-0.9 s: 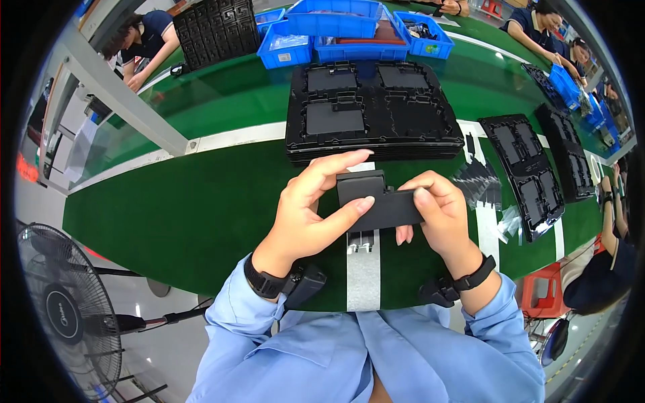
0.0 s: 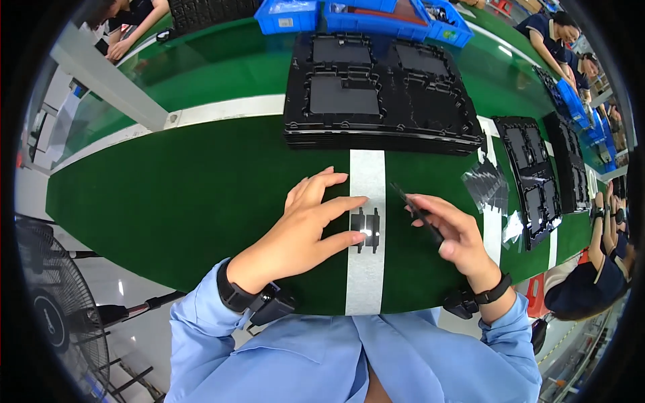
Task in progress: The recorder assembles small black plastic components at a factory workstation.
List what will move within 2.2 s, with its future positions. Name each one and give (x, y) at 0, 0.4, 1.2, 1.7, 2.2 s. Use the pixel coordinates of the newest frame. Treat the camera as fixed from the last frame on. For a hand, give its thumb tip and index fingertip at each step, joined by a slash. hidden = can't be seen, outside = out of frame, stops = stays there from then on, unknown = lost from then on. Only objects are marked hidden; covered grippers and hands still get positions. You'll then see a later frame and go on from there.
flat black L-shaped battery: (418, 215) (405, 247) stops
left hand: (352, 239)/(362, 204) (352, 249)/(371, 215) unknown
right hand: (438, 251)/(415, 197) (408, 286)/(399, 238) stops

